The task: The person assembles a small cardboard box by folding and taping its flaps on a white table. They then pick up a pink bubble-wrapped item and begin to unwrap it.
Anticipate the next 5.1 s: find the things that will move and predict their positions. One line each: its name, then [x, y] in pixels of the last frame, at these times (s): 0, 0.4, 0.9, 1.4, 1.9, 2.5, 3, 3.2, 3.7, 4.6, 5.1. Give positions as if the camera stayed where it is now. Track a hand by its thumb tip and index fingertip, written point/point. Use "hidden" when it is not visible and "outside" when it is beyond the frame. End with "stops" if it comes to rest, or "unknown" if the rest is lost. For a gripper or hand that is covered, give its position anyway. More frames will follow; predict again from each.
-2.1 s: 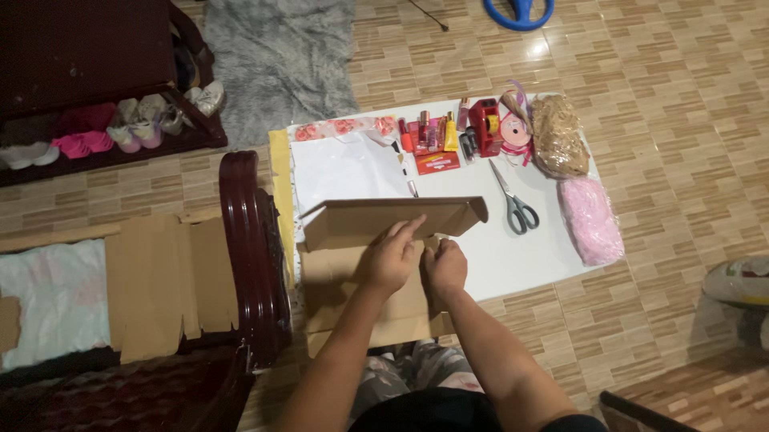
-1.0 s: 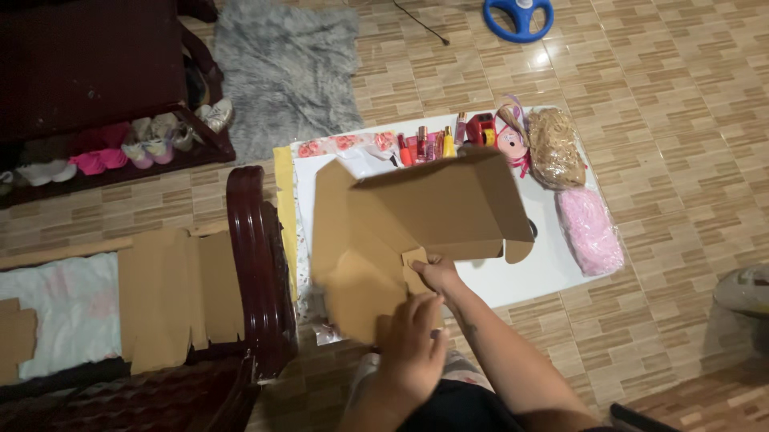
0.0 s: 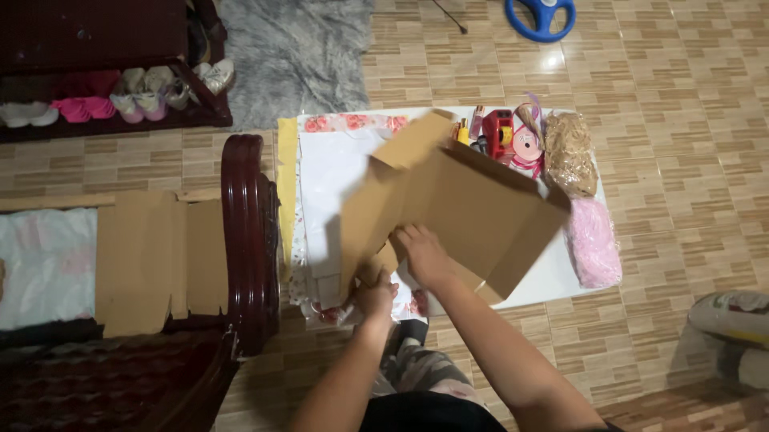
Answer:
brown cardboard mailer box: [439, 210] [451, 228] [448, 231] [429, 238] [423, 233] [424, 241] [425, 241] [422, 241] [420, 238] [401, 224] [379, 211]
left hand: [387, 266]/[385, 275] [380, 268]/[380, 274] [394, 265]/[394, 247] [396, 251]/[396, 249] [389, 262]/[397, 250] [384, 252]/[385, 251] [345, 269]/[327, 261] [331, 245]/[303, 239] [344, 247]/[337, 242] [348, 272]/[341, 270] [354, 276]/[338, 271]
right hand: [413, 253]/[396, 233] [407, 252]/[398, 233] [406, 250]/[401, 245] [411, 257]/[409, 251] [423, 289]/[421, 254] [417, 270]/[405, 236] [406, 262]/[399, 242] [400, 268]/[398, 244] [398, 273]/[392, 246] [401, 262]/[412, 254] [395, 273]/[401, 263]

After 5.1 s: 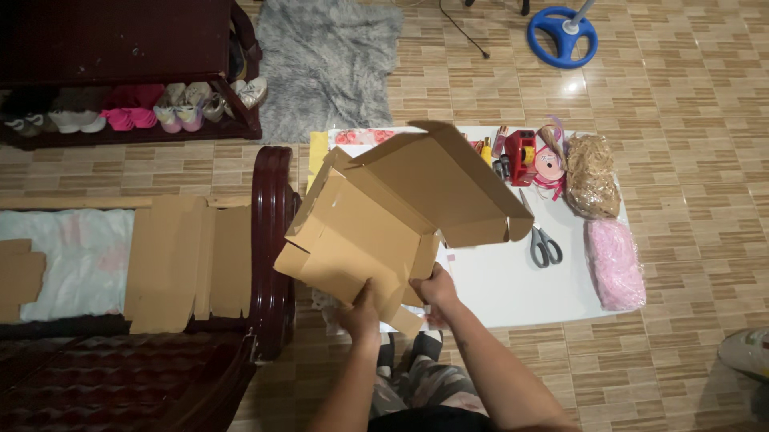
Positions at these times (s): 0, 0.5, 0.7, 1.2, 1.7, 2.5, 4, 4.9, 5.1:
brown cardboard mailer box: [396, 218] [383, 260] [384, 279] [377, 279] [382, 281] [383, 265] [385, 271] [390, 275] [388, 276]
left hand: [371, 280]/[355, 276] [401, 316]/[405, 316] [441, 339]/[450, 352] [446, 237]/[449, 230] [425, 235]/[419, 235] [439, 231]/[440, 236] [304, 263]/[303, 253] [329, 271]/[305, 253] [323, 271]/[301, 254]
right hand: [411, 280]/[416, 271] [439, 282]/[451, 262] [447, 282]/[456, 260] [431, 272]/[436, 254] [443, 260]/[445, 251] [439, 252]/[443, 255] [434, 240]/[439, 241] [343, 227]/[337, 221] [341, 216]/[337, 212]

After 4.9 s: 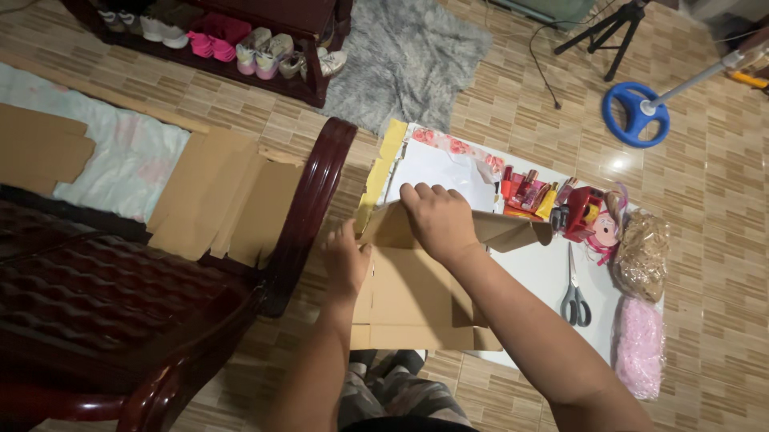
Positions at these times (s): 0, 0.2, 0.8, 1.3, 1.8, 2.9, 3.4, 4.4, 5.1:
brown cardboard mailer box: [433, 270] [430, 271] [428, 270] [436, 276] [438, 279] [435, 288] [440, 274] [434, 285] [428, 297]
left hand: [369, 246]/[353, 221] [363, 244]/[349, 220] [365, 249]/[356, 242] [387, 263]/[383, 254] [386, 254]/[355, 240] [375, 241]/[368, 247] [373, 240]/[367, 245] [386, 247]/[383, 244] [377, 263]/[376, 265]
right hand: [414, 207]/[412, 200] [415, 197]/[414, 192] [428, 192]/[425, 184] [424, 203]/[421, 193] [422, 206]/[419, 199] [405, 236]/[401, 220] [419, 227]/[407, 205] [399, 267]/[386, 250] [391, 266]/[393, 273]

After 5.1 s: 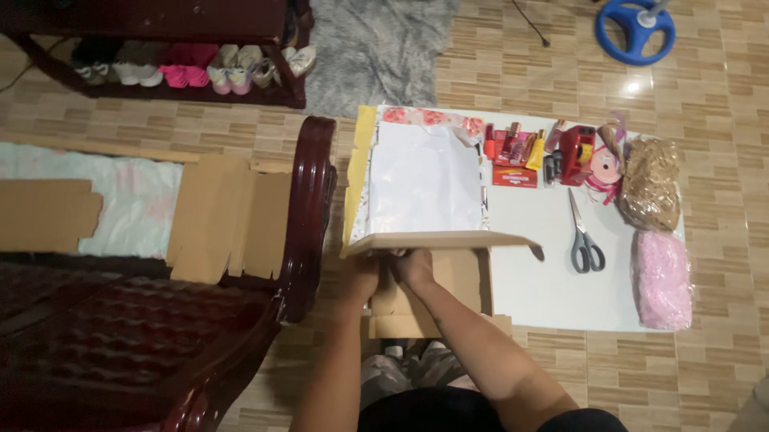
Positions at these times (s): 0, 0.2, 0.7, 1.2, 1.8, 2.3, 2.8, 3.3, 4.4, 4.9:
brown cardboard mailer box: [433, 276] [434, 275] [430, 259] [431, 254] [431, 256] [430, 253] [457, 213] [460, 227] [462, 227] [460, 239]
left hand: [375, 255]/[375, 257] [382, 267]/[375, 255] [366, 226]/[372, 220] [355, 235]/[372, 213] [359, 258]/[369, 228] [355, 248]/[372, 224] [372, 220]/[390, 201] [382, 214]/[399, 202] [387, 218]/[402, 205] [386, 225]/[399, 209]
right hand: [389, 255]/[394, 261] [382, 261]/[385, 261] [379, 280]/[378, 261] [365, 278]/[375, 266] [375, 275]/[382, 264] [373, 277]/[379, 263] [399, 257]/[406, 239] [400, 246]/[405, 243] [406, 271]/[409, 276] [395, 270]/[410, 273]

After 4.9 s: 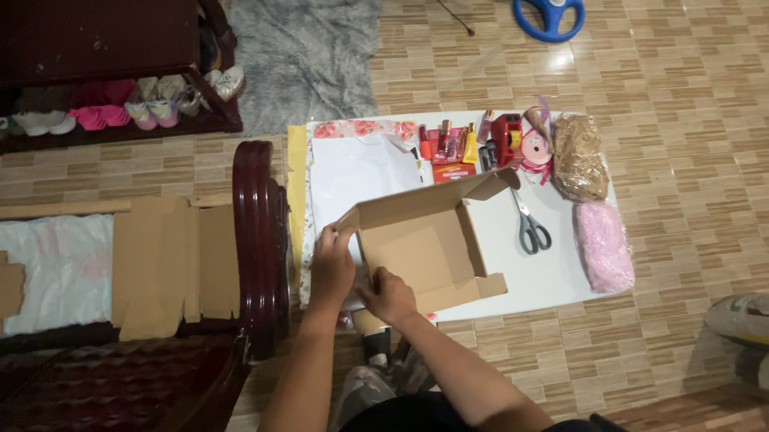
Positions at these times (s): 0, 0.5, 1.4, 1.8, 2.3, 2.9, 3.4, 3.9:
brown cardboard mailer box: [418, 246] [426, 256] [429, 246] [433, 258] [438, 261] [431, 261] [426, 262] [427, 265]
left hand: [341, 247]/[352, 228] [338, 255]/[343, 249] [370, 229]/[361, 221] [380, 250]/[370, 220] [388, 267]/[387, 245] [364, 284]/[374, 257] [379, 307]/[371, 265] [400, 331]/[361, 283]
right hand: [360, 289]/[377, 288] [514, 246]/[512, 248] [496, 188]/[481, 200] [502, 202]/[483, 194] [505, 218]/[485, 207] [500, 265]/[482, 237] [482, 271]/[474, 237] [480, 274]/[482, 245]

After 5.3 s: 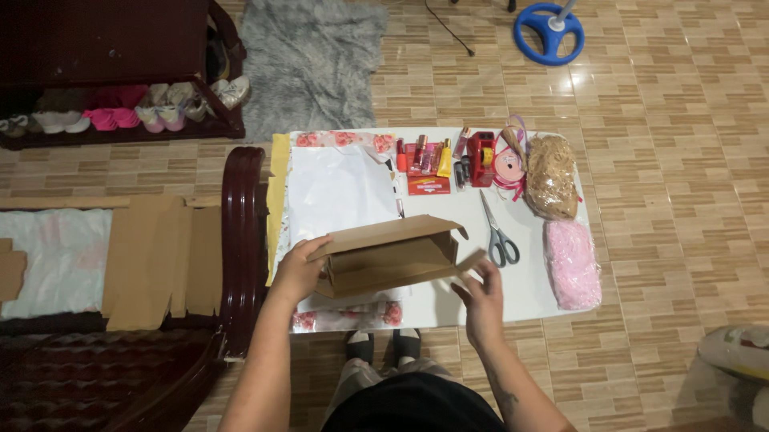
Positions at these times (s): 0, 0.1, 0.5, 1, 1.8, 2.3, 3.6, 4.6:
brown cardboard mailer box: [390, 257] [390, 256] [391, 254] [389, 255] [396, 282] [403, 282] [407, 291] [413, 293]
left hand: [325, 260]/[332, 239] [325, 260]/[331, 239] [325, 252]/[329, 235] [323, 242]/[318, 222] [438, 206]/[435, 208] [441, 224]/[439, 227] [440, 223]/[439, 225] [436, 228]/[437, 231]
right hand: [468, 279]/[477, 264] [458, 274]/[469, 252] [459, 264]/[467, 243] [463, 251]/[466, 244] [462, 246]/[463, 241] [461, 253]/[464, 248] [483, 244]/[465, 234] [481, 247]/[474, 252]

